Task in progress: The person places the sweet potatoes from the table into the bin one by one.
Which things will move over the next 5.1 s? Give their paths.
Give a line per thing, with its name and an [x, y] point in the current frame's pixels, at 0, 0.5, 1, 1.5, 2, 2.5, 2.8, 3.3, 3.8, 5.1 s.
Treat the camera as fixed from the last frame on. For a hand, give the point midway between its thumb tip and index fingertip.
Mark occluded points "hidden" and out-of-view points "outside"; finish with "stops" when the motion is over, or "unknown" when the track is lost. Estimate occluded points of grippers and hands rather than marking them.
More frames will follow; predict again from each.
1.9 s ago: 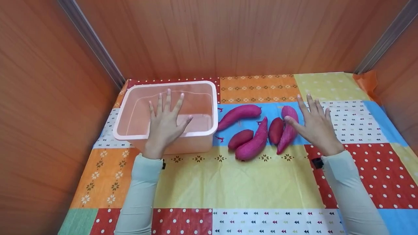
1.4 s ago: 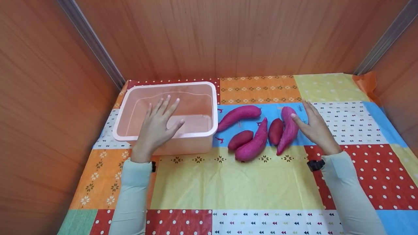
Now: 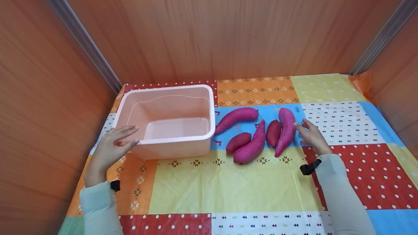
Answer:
long pinkish-purple sweet potato: [287, 131] [287, 131] [287, 131] [287, 131] [287, 132] [287, 132] [289, 133] [293, 133] [295, 134] [293, 125]
left hand: [135, 134] [133, 138] [134, 143] stops
right hand: [296, 121] [294, 123] [292, 123] [291, 123] [290, 124] [289, 124] [291, 125] [294, 125] [296, 126] [293, 116]

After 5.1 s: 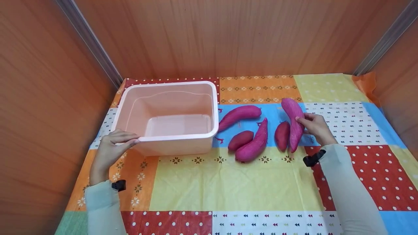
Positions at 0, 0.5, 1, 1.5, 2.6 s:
long pinkish-purple sweet potato: [296, 124] [290, 117] [282, 112] [273, 106] [251, 91]
right hand: [296, 115] [288, 107] [280, 102] [269, 96] [246, 83]

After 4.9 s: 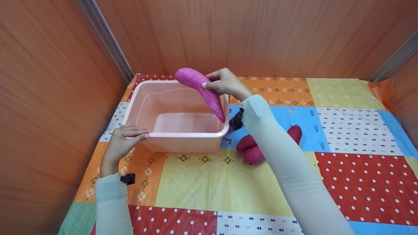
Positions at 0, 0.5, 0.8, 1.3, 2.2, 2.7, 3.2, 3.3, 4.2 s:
long pinkish-purple sweet potato: [206, 91] [201, 96] [201, 99] [201, 103] [202, 106] [179, 132] stops
right hand: [199, 83] [193, 90] [192, 93] [193, 96] [194, 100] [196, 98] [196, 98] [195, 98] [198, 96]

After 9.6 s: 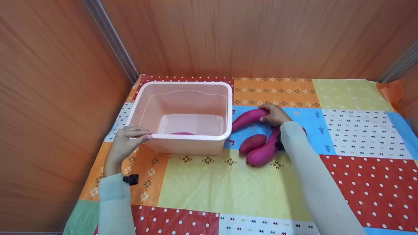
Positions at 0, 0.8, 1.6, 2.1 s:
curved magenta sweet potato: [253, 116] [255, 115] [260, 112] [263, 110]
right hand: [257, 113] [260, 112] [267, 109] [270, 107]

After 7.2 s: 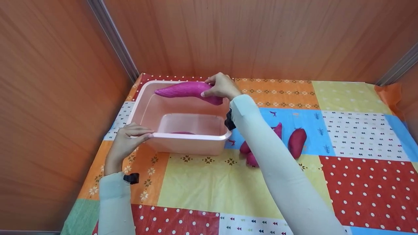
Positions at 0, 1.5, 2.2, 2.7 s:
curved magenta sweet potato: [190, 89] [193, 95] [193, 98] [198, 120]

